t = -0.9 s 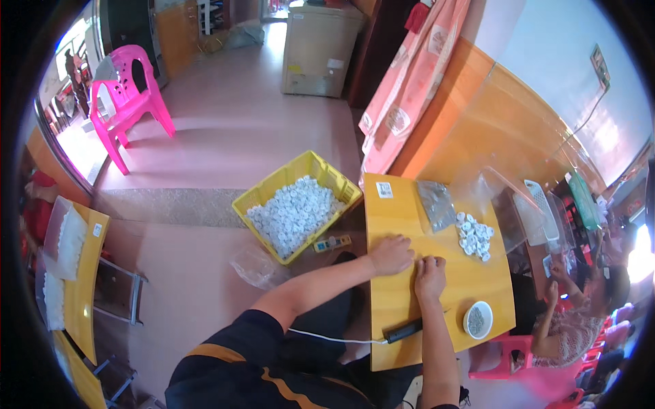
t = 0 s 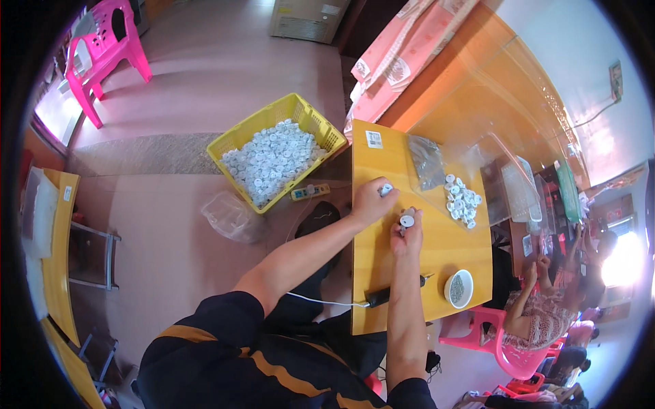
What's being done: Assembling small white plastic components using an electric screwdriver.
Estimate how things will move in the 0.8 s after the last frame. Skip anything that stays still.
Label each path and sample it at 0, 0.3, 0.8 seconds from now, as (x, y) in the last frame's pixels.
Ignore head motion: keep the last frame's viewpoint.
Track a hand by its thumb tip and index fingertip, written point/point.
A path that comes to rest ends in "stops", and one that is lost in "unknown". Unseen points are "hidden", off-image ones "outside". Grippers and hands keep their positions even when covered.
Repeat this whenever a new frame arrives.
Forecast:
handful of white plastic components: (405, 220) (370, 205) hidden
left hand: (396, 195)/(391, 196) (373, 192)/(372, 194) (242, 139)/(241, 137)
right hand: (422, 211)/(412, 208) (388, 199)/(380, 197) (284, 136)/(288, 131)

